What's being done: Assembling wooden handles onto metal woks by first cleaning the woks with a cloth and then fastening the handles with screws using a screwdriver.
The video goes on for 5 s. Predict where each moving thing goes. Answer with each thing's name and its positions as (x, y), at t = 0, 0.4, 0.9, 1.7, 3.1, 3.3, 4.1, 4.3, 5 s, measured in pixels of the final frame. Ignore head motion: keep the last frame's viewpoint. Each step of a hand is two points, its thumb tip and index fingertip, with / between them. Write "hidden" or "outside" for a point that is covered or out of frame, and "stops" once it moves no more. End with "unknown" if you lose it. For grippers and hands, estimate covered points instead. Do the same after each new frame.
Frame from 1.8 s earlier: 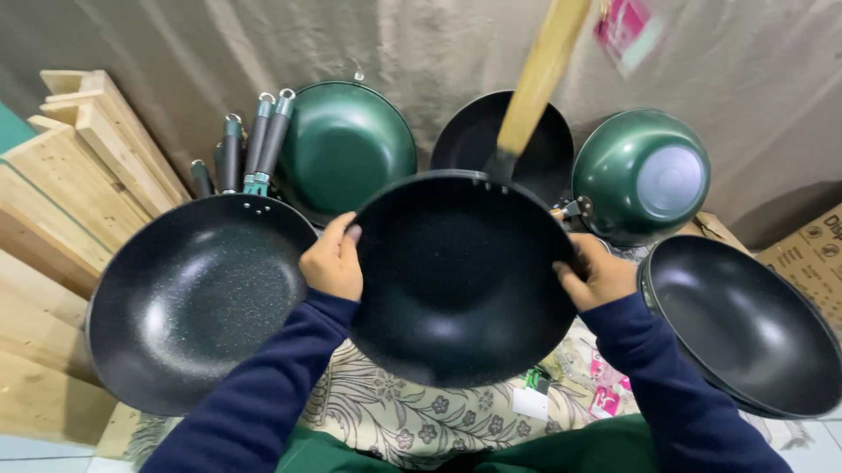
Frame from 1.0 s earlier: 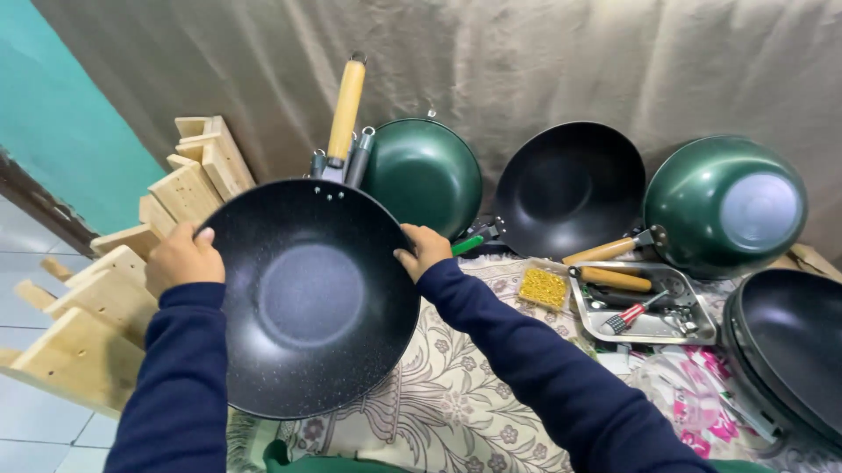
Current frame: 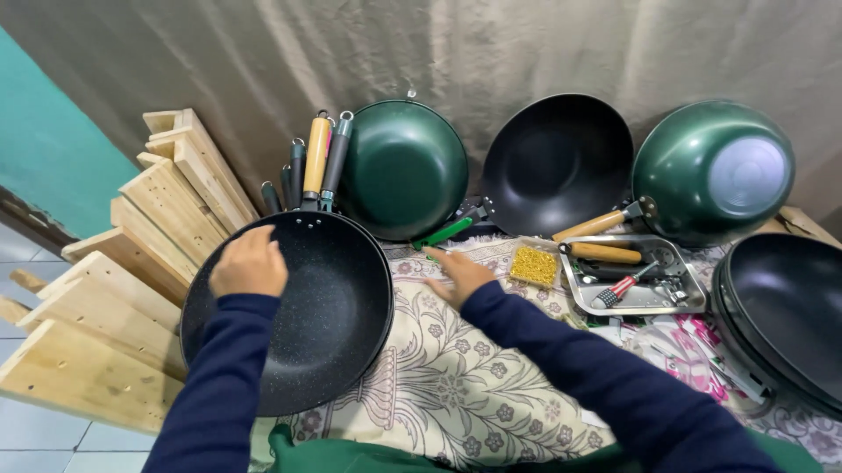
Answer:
green wok with black interior: (796, 315) (796, 315) (796, 315) outside outside outside (711, 277) (567, 312) (493, 366)
left hand: (271, 245)/(269, 230) (494, 238)/(492, 237) (762, 332)/(730, 336) (764, 329)/(738, 331) (775, 313)/(748, 311) (793, 311)/(767, 311) (602, 242)/(578, 248) (476, 273)/(448, 274) (412, 342)/(400, 338)
right hand: (429, 279)/(430, 248) (727, 255)/(730, 244) outside outside outside outside (832, 291)/outside (683, 315)/(691, 293) (587, 346)/(586, 326)

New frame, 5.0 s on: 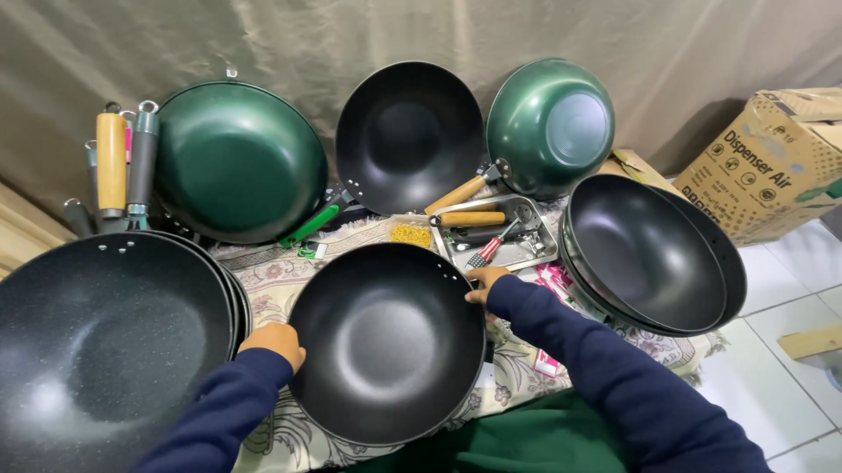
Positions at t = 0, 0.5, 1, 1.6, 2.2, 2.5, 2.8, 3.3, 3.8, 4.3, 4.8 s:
wooden handle with black loop: (470, 218) (470, 218) (470, 218) (470, 218) (470, 218) (459, 221) (459, 216) (484, 191) (462, 226) (467, 208) (486, 215)
handleless wok with black interior: (647, 252) (667, 254) (660, 259) stops
left hand: (297, 346)/(283, 345) (434, 292)/(420, 281) (456, 258)/(449, 255) (445, 233)/(442, 232) (456, 220)/(450, 201) (448, 225)/(441, 213) (451, 211)/(448, 197) (424, 246)/(418, 219) (397, 291)/(391, 275) (405, 275)/(407, 266) (424, 264)/(425, 261)
right hand: (470, 299)/(467, 281) (556, 233)/(587, 191) (553, 232)/(573, 237) (512, 234)/(513, 205) (475, 228)/(467, 214) (466, 231)/(465, 212) (470, 226)/(467, 210) (479, 192)/(499, 173) (469, 210)/(488, 210) (419, 257)/(428, 226) (429, 259)/(436, 241)

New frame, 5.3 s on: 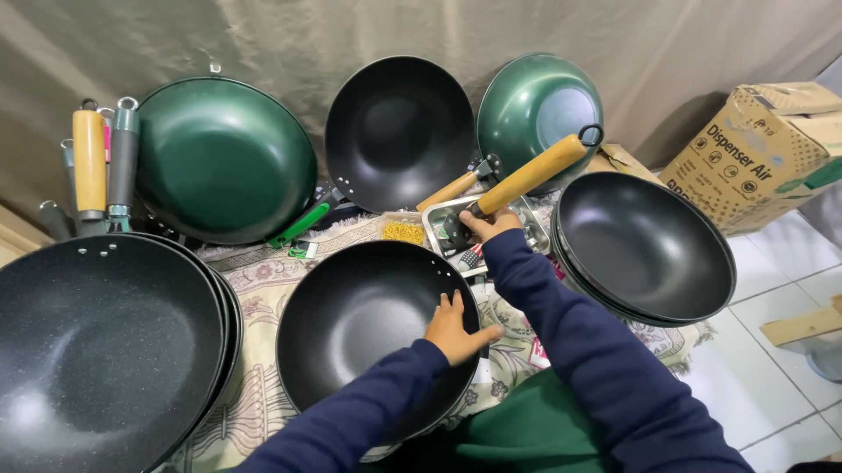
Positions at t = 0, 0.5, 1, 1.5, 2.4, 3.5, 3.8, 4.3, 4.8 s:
green wok with black interior: (375, 342) (371, 328) (414, 312) (394, 302) (386, 299) (369, 314) (369, 318) (369, 321) (370, 326)
wooden handle with black loop: (530, 175) (538, 181) (546, 191) (533, 159) (553, 143) (420, 192) (400, 195) (391, 192) (368, 197)
left hand: (496, 330)/(453, 293) (475, 335)/(465, 298) (419, 302)/(433, 282) (358, 291)/(368, 288) (345, 262)/(348, 285) (339, 262)/(340, 289) (342, 269)/(344, 296) (340, 273)/(342, 298) (355, 284)/(347, 302)
right hand: (462, 215)/(476, 212) (455, 204)/(473, 203) (455, 180)/(469, 184) (451, 181)/(464, 191) (442, 186)/(459, 193) (381, 265)/(389, 259) (376, 269)/(384, 264) (370, 275)/(381, 260) (367, 283)/(374, 262)

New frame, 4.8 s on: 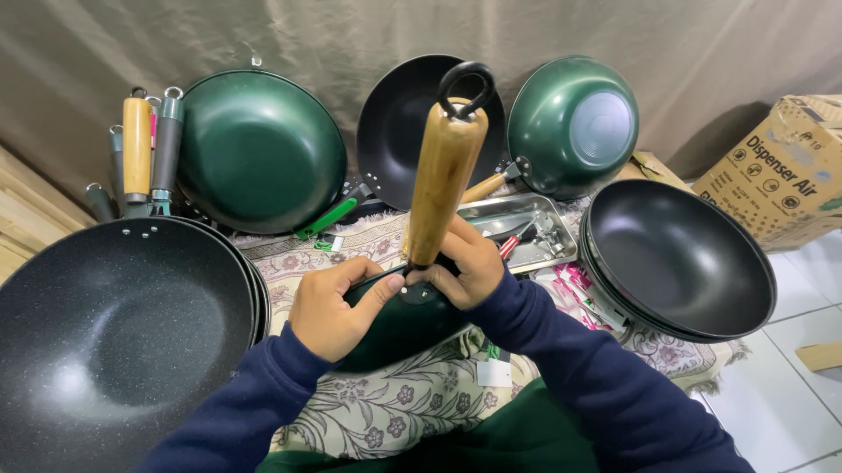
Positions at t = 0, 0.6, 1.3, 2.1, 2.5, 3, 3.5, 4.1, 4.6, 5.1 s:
green wok with black interior: (399, 319) (399, 322) (401, 317) (402, 316) (401, 317) (402, 316) (404, 319) (401, 322) (403, 290) (388, 280)
wooden handle with black loop: (442, 181) (426, 191) (439, 187) (430, 186) (433, 188) (434, 191) (439, 215) (416, 229) (355, 190) (291, 169)
left hand: (394, 275)/(384, 292) (393, 295)/(375, 296) (392, 294)/(373, 296) (393, 293)/(370, 296) (394, 295)/(371, 297) (394, 295)/(371, 298) (396, 301)/(380, 304) (404, 298)/(386, 301) (390, 277)/(369, 287) (377, 253)/(351, 280)
right hand: (405, 274)/(413, 254) (402, 276)/(404, 249) (416, 278)/(418, 258) (428, 301)/(415, 260) (429, 300)/(417, 263) (430, 300)/(419, 266) (427, 307)/(417, 274) (413, 311)/(404, 275) (474, 230)/(475, 216) (551, 321)/(552, 316)

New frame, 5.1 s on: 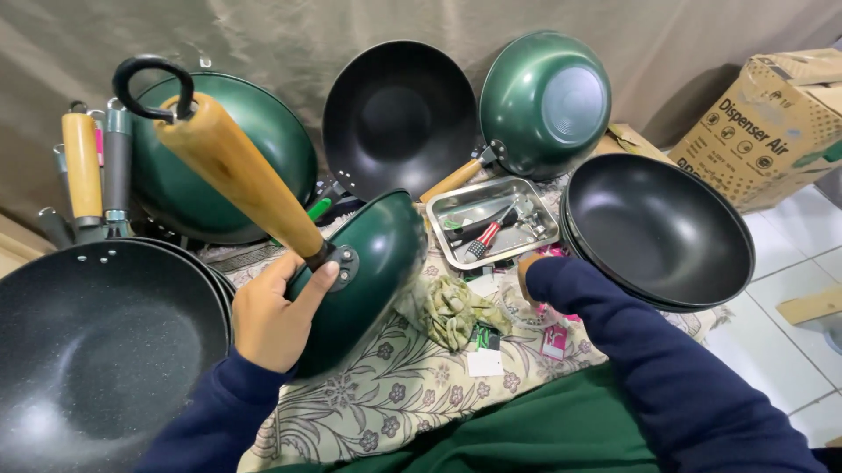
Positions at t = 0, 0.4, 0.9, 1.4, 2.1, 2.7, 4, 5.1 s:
wooden handle with black loop: (239, 177) (249, 173) (261, 175) (264, 173) (292, 185) (297, 187) (309, 233) (313, 228)
left hand: (342, 256)/(319, 286) (345, 260)/(321, 293) (344, 262)/(321, 293) (340, 262)/(319, 291) (346, 267)/(327, 288) (345, 267)/(327, 289) (328, 289)/(319, 294) (328, 286)/(317, 293)
right hand: (537, 300)/(538, 295) (520, 293)/(527, 283) (513, 297)/(513, 288) (517, 293)/(515, 290) (515, 289)/(515, 284) (520, 301)/(513, 293) (343, 247)/(309, 228) (355, 258)/(318, 247)

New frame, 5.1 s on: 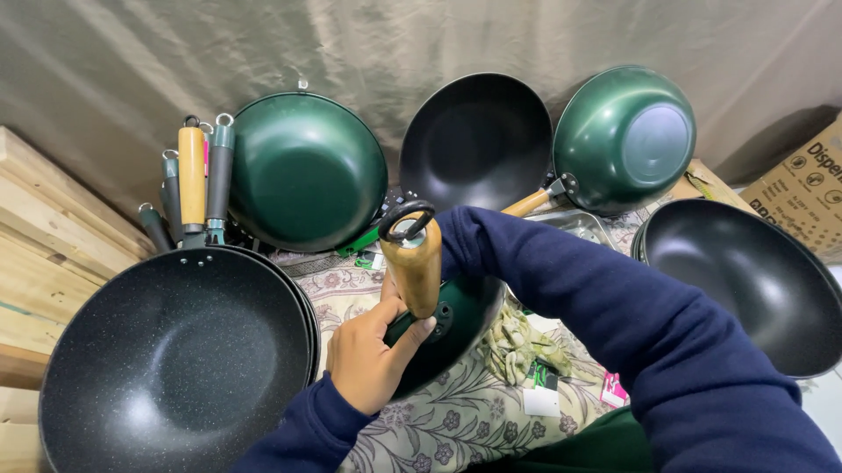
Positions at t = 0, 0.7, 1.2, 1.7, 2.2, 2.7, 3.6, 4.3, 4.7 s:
green wok with black interior: (445, 331) (445, 330) (441, 355) (445, 344) (425, 302) (420, 294) (416, 298) (421, 299) (431, 313)
wooden handle with black loop: (414, 263) (415, 260) (441, 275) (477, 256) (346, 192) (312, 180) (333, 184) (355, 192) (388, 205)
left hand: (426, 324)/(411, 327) (428, 324)/(418, 317) (441, 339)/(421, 343) (468, 321)/(447, 332) (437, 275)/(420, 299) (418, 258)/(403, 283) (423, 266)/(413, 286) (429, 269)/(416, 295) (444, 282)/(422, 311)
right hand: (438, 290)/(403, 275) (441, 292)/(383, 273) (459, 331)/(393, 287) (459, 283)/(421, 256) (571, 300)/(569, 283) (577, 335)/(571, 332) (576, 331)/(576, 327) (582, 325)/(584, 321) (474, 283)/(477, 278)

